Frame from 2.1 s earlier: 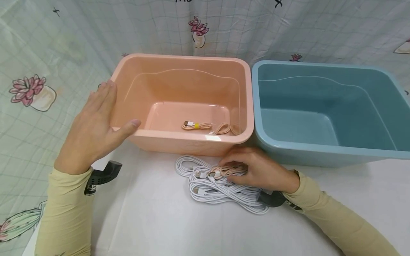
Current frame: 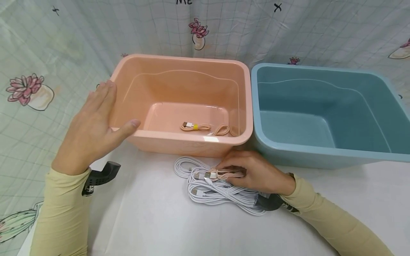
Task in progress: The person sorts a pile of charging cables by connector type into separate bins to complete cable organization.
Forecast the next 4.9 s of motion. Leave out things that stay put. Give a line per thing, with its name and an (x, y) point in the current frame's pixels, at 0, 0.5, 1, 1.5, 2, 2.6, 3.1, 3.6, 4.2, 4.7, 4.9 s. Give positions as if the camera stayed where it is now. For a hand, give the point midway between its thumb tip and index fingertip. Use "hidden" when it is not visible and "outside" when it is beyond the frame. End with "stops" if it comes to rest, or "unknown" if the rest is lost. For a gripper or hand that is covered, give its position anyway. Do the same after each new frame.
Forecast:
coiled pink charging cable: (227, 174) (227, 176) (226, 177) (227, 179) (225, 180) (226, 179) (227, 181) (229, 182) (230, 177) (235, 171) (236, 164)
right hand: (220, 176) (220, 179) (221, 180) (221, 181) (219, 183) (222, 182) (223, 185) (227, 186) (228, 182) (234, 174) (236, 169)

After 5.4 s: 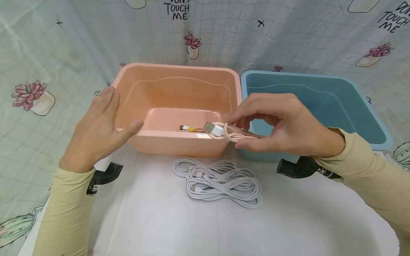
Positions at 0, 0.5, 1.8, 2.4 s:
coiled pink charging cable: (233, 132) (223, 112) (198, 81) (192, 75)
right hand: (234, 137) (229, 118) (199, 83) (190, 77)

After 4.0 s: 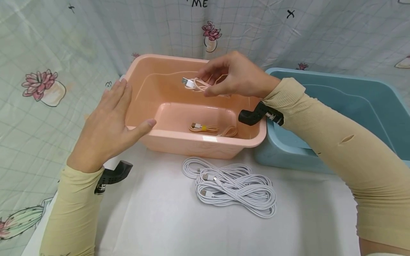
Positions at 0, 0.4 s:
coiled pink charging cable: (201, 85) (202, 115)

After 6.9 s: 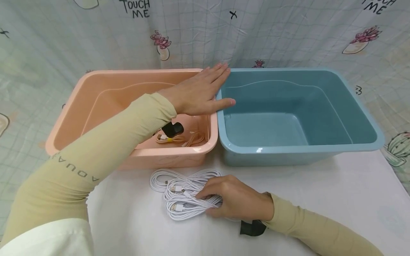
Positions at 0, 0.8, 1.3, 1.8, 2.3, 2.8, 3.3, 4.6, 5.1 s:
coiled white charging cable: (206, 201) (206, 198) (207, 195) (206, 194) (209, 197) (215, 197) (222, 195) (254, 133) (264, 113)
right hand: (200, 208) (202, 203) (202, 200) (201, 199) (206, 203) (213, 201) (220, 199) (264, 137) (271, 116)

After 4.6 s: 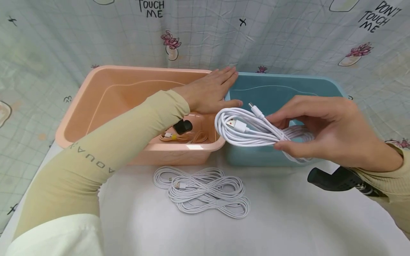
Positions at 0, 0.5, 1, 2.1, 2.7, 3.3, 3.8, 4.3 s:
coiled white charging cable: (267, 133) (276, 115) (283, 99) (281, 89) (279, 95) (279, 95) (260, 127) (260, 127)
right hand: (277, 137) (282, 118) (287, 101) (282, 88) (280, 93) (280, 93) (282, 91) (282, 91)

